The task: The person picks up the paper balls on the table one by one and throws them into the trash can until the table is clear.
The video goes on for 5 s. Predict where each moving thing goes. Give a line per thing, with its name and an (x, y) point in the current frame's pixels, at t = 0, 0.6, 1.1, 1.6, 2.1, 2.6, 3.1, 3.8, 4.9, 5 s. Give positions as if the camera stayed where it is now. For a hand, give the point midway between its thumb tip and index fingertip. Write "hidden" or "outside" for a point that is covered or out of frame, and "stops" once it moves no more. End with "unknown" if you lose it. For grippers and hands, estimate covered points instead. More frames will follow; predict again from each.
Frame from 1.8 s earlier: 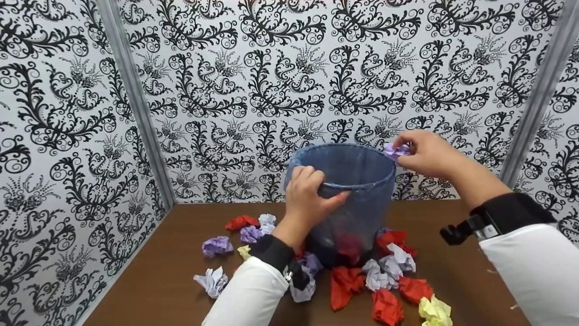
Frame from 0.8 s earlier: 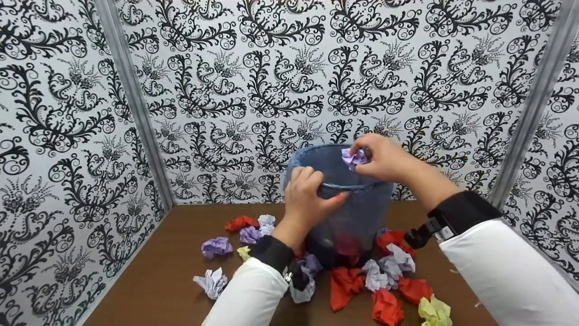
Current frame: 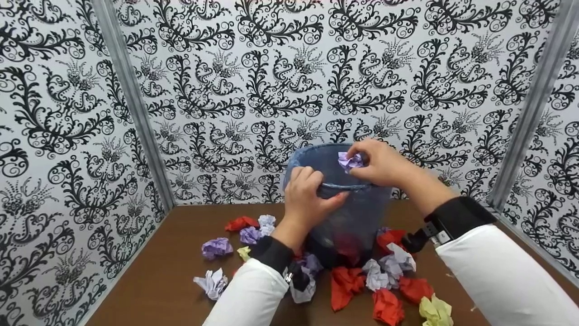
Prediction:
yellow paper ball: (436, 312) (436, 312) (436, 312) (436, 312) (436, 312) (436, 312) (435, 315) (441, 320) (449, 317) (449, 316)
right hand: (351, 169) (355, 166) (381, 174) (410, 231) (424, 282) (427, 302) (427, 313) (428, 317) (439, 308) (439, 307)

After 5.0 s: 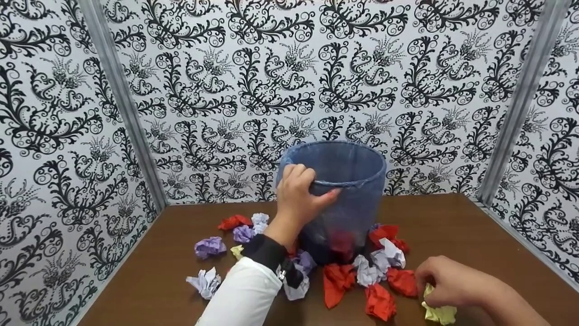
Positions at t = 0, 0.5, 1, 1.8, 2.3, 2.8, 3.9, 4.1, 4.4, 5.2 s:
yellow paper ball: (439, 309) (437, 301) (437, 285) (433, 258) (433, 226) (410, 165) (345, 158) (345, 159) (344, 161) hidden
right hand: (430, 300) (429, 291) (433, 277) (431, 251) (433, 217) (410, 158) (347, 152) (346, 152) (344, 153) (382, 148)

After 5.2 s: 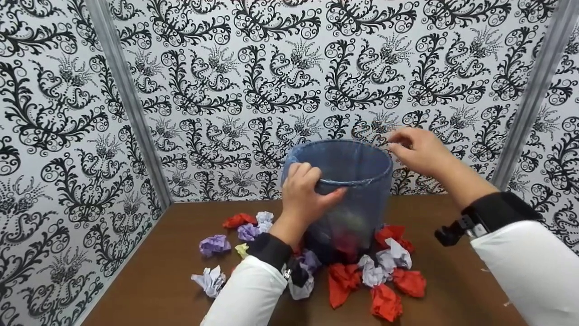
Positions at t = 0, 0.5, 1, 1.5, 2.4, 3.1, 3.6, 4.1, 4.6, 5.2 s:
red paper ball: (392, 235) (392, 235) (392, 235) (390, 236) (403, 247) (415, 205) (402, 147) (370, 141) (352, 150) hidden
right hand: (389, 148) (400, 198) (394, 225) (392, 230) (398, 243) (416, 200) (408, 145) (373, 138) (353, 146) (391, 136)

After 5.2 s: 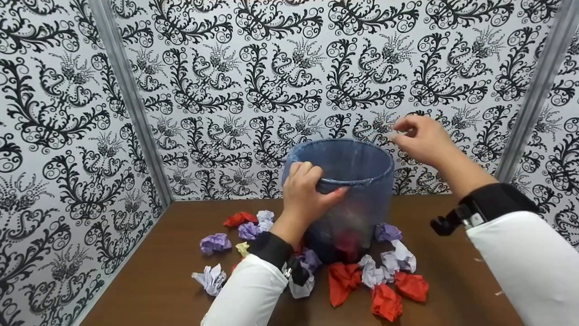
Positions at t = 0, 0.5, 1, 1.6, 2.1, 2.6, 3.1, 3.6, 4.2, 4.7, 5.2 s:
purple paper ball: (388, 233) (388, 233) (388, 233) (385, 233) (388, 231) (402, 210) (412, 168) (396, 137) (362, 133) (344, 145) (342, 148)
right hand: (393, 135) (399, 173) unknown

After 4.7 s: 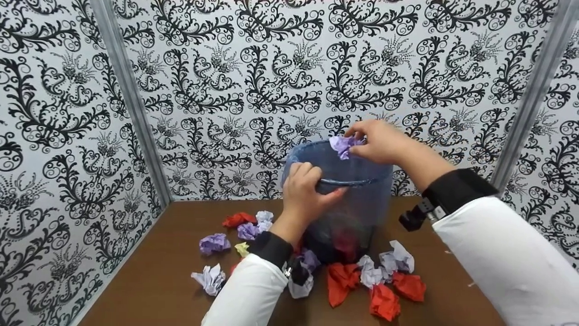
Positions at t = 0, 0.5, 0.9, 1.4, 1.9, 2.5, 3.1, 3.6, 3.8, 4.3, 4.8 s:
white paper ball: (397, 259) (397, 259) (397, 259) (397, 259) (397, 259) (397, 259) (402, 260) (409, 240) (412, 222) (417, 159) (397, 135)
right hand: (350, 148) (349, 150) (349, 152) (371, 149) (406, 190) (394, 251) (398, 260) (405, 240) (409, 220) (415, 159) (396, 137)

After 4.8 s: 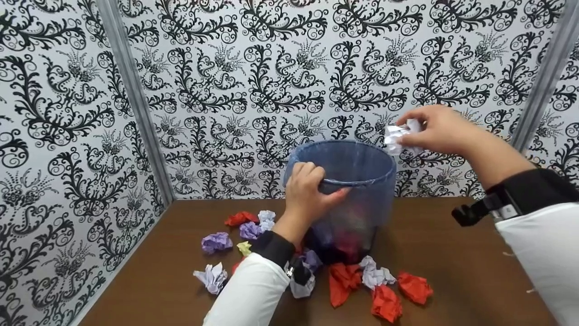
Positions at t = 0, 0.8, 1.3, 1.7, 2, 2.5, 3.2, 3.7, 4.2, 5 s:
white paper ball: (401, 136) (362, 147) (353, 155) (350, 161) hidden hidden hidden hidden hidden hidden
right hand: (399, 137) (360, 147) (352, 155) (349, 157) (354, 157) (383, 180) (398, 253) (403, 278) (406, 287) (403, 282)

